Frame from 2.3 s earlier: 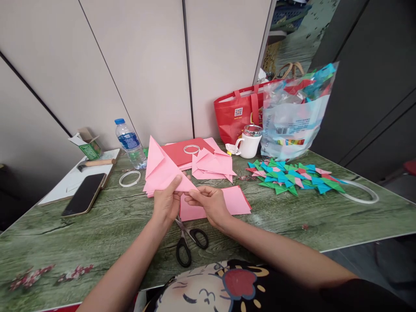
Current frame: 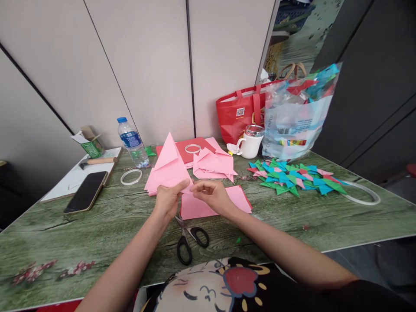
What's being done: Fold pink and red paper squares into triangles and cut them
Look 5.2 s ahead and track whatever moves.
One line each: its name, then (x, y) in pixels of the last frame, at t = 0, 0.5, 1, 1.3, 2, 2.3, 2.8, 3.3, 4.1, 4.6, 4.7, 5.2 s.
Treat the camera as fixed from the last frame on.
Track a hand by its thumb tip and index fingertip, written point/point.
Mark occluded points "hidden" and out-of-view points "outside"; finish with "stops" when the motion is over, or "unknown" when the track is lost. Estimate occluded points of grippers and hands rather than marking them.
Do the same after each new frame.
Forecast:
pink paper sheet: (172, 169) (173, 171) (176, 171) (184, 168) (182, 168) (185, 167) (218, 165) stops
pink paper sheet: (208, 208) (208, 208) (208, 208) (208, 208) (208, 208) (208, 208) (208, 208) (211, 206) (205, 203) (213, 208) (210, 205) (194, 180)
left hand: (191, 181)/(187, 178) (191, 181)/(189, 175) (188, 178)/(186, 177) (200, 194)/(198, 187) (188, 186)/(186, 185) (173, 177)/(171, 173) (202, 225)/(205, 197) (199, 221)/(203, 204) (201, 220)/(202, 189) (196, 196)/(197, 185) (191, 185)/(189, 176) (196, 184)/(198, 180)
right hand: (194, 194)/(192, 191) (197, 197)/(188, 188) (197, 198)/(188, 182) (199, 192)/(192, 175) (201, 193)/(193, 175) (207, 189)/(198, 173) (239, 165)/(232, 157) (215, 223)/(208, 202) (212, 220)/(200, 192) (206, 201)/(206, 193) (205, 191)/(207, 191) (210, 174)/(209, 169)

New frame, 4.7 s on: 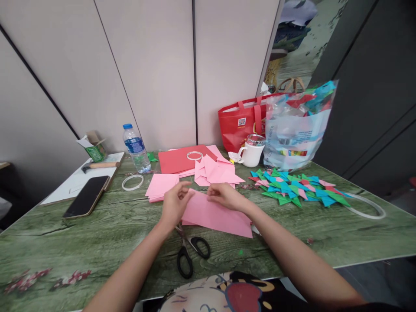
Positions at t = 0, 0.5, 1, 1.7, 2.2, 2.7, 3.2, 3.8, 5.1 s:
pink paper sheet: (214, 214) (199, 189) (177, 177) (182, 173) (184, 176) (183, 177) (181, 176) (177, 174) (174, 169)
left hand: (193, 192)/(191, 183) (199, 192)/(201, 188) (179, 181)/(179, 172) (189, 184)/(185, 170) (194, 189)/(186, 175) (195, 189)/(187, 175) (194, 189)/(184, 175) (194, 189)/(187, 179) (185, 182)/(179, 174)
right hand: (207, 199)/(209, 199) (213, 181)/(211, 177) (205, 206)/(198, 195) (205, 186)/(208, 189) (198, 195)/(201, 188) (196, 198)/(197, 196) (195, 198)/(195, 198) (195, 199)/(198, 201) (197, 197)/(192, 198)

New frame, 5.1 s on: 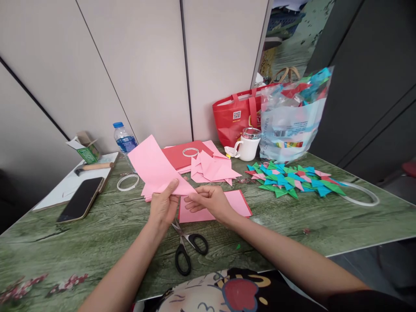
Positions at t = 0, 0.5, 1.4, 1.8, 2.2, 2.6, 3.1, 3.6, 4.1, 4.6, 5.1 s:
pink paper sheet: (158, 169) (158, 169) (163, 172) (163, 172) (166, 174) (165, 172) (165, 174) (166, 176) (165, 175) (159, 170) (157, 172)
left hand: (179, 180)/(173, 172) (178, 180)/(172, 173) (181, 180)/(176, 173) (182, 181)/(178, 175) (182, 181)/(178, 175) (182, 181)/(177, 174) (181, 181)/(175, 174) (181, 181)/(175, 173) (182, 182)/(176, 175) (178, 180)/(172, 172) (174, 178)/(165, 170)

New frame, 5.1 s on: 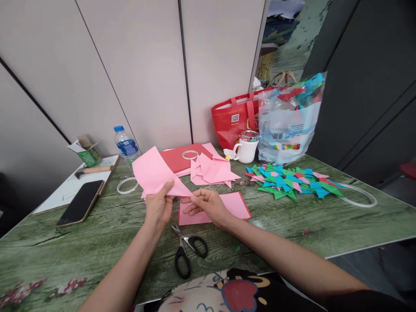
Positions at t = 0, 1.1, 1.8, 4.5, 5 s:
pink paper sheet: (157, 174) (171, 175) (174, 178) (197, 172) (197, 171)
left hand: (174, 180)/(165, 172) (187, 188)/(183, 183) (188, 190)/(183, 187) unknown
right hand: (190, 196)/(191, 199) (192, 201)/(188, 191) (191, 208)/(188, 196) (211, 187)/(203, 177) (210, 187)/(202, 177)

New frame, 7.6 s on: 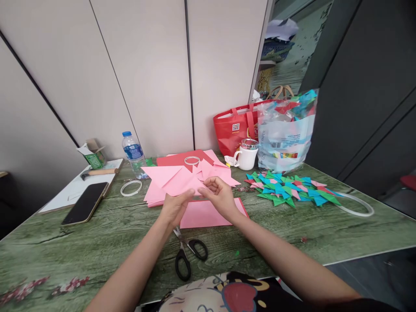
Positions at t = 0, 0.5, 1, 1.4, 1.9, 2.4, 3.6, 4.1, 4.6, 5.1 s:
pink paper sheet: (174, 180) (169, 182) (168, 182) (167, 181) (164, 180) stops
left hand: (194, 190)/(188, 173) (195, 188)/(192, 181) (193, 188)/(189, 182) (193, 189)/(188, 182) (186, 183)/(184, 178) (184, 182)/(183, 180) (187, 184)/(186, 180) (185, 184)/(182, 180) stops
right hand: (200, 190)/(205, 185) (197, 195)/(203, 192) (196, 195)/(203, 194) (196, 195)/(203, 194) (194, 199)/(196, 193) (195, 195)/(194, 198) (195, 195)/(195, 201) (196, 195)/(196, 200) (195, 194)/(196, 202) (192, 196)/(194, 203)

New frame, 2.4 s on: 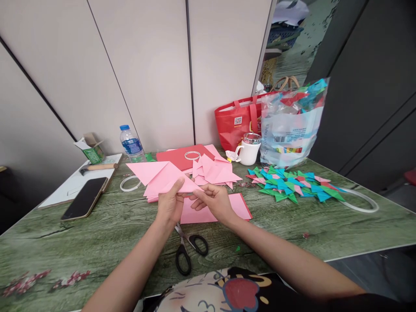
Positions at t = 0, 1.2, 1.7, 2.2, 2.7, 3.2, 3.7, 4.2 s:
pink paper sheet: (164, 176) (164, 177) (163, 177) (162, 177) (163, 176) (159, 174) (169, 175) (172, 177)
left hand: (184, 178)/(183, 175) (186, 179)/(185, 176) (185, 180)/(181, 175) (186, 180)/(181, 176) (186, 180)/(180, 178) (182, 178)/(177, 174) (190, 183)/(184, 180) (193, 186)/(188, 184)

